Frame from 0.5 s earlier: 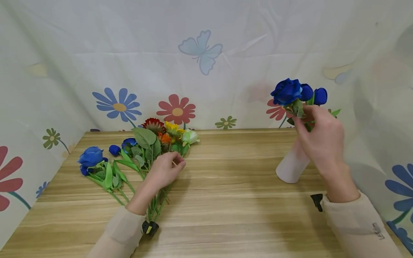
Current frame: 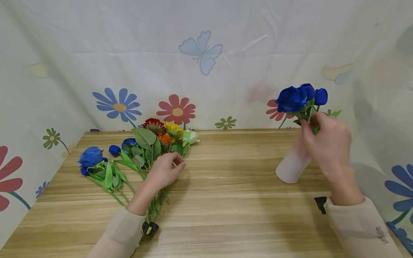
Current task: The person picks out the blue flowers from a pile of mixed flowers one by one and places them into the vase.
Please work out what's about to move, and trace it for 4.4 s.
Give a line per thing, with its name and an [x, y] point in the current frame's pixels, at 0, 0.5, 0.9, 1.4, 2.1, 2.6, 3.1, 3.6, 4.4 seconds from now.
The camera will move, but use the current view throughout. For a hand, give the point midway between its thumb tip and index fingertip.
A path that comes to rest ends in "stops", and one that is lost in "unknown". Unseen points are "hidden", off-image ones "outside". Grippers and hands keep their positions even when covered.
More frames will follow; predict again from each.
blue rose: [295, 105] [301, 112] [301, 112] [296, 111] [298, 119] [297, 119] [298, 118] [303, 120] [303, 120]
right hand: [306, 121] [310, 131] [307, 121] [297, 112] [305, 120] [302, 119] [300, 117] [263, 139] [260, 161]

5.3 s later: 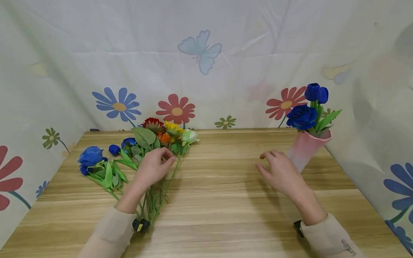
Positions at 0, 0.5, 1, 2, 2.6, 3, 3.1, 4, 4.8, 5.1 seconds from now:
blue rose: [132, 150] [132, 150] [132, 150] [134, 150] [135, 141] [140, 134] [141, 133] [167, 129] [193, 134] [198, 134]
left hand: [179, 158] [158, 152] [147, 164] [149, 169] [144, 164] [149, 155] [149, 154] [171, 150] [195, 154] [201, 155]
right hand: [260, 161] [261, 162] [260, 162] [261, 163] [261, 163] [261, 163] [261, 164] [260, 164] [253, 167] [249, 168]

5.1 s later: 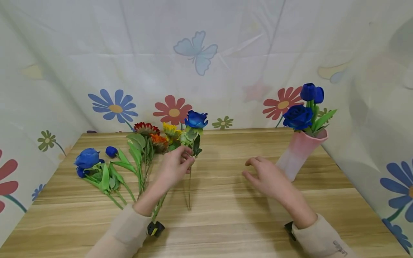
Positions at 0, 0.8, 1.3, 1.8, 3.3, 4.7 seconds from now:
blue rose: [194, 135] [204, 136] [208, 136] [212, 135] [214, 137] [228, 133]
left hand: [198, 156] [209, 157] [214, 157] [217, 157] [219, 154] [192, 157]
right hand: [247, 168] [231, 173] [217, 177] [214, 176] [219, 171] [245, 157]

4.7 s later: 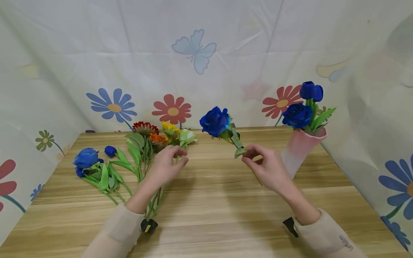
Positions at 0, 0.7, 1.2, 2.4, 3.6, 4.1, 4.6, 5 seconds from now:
blue rose: [227, 132] [223, 140] [220, 155] [249, 119] [295, 92] [324, 76] [324, 85] [328, 91]
right hand: [244, 156] [253, 151] [256, 149] [282, 125] [302, 116] [313, 111] [308, 124] [314, 108]

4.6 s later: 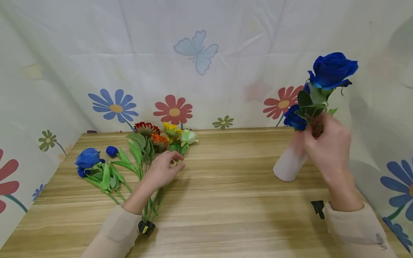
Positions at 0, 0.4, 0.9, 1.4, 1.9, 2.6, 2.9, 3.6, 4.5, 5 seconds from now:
blue rose: [325, 86] [329, 91] [322, 100] [322, 105] [328, 104] [329, 109] [317, 113] [308, 117] [303, 112] [305, 110]
right hand: [310, 124] [315, 109] [318, 117] [315, 119] [324, 106] [321, 104] [309, 113] [308, 118] [300, 110] [299, 113]

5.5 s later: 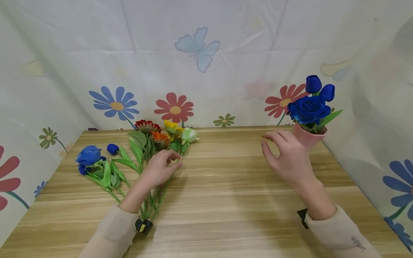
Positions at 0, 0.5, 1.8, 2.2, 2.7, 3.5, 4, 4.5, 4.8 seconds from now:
blue tulip: [127, 161] [127, 161] [127, 161] [120, 152] [119, 151] [130, 141] [138, 138] [148, 131] [157, 135]
left hand: [185, 159] [182, 158] [141, 159] [141, 167] [138, 164] [138, 147] [144, 141] [153, 136] [162, 139]
right hand: [264, 140] [262, 153] [263, 156] [262, 157] stops

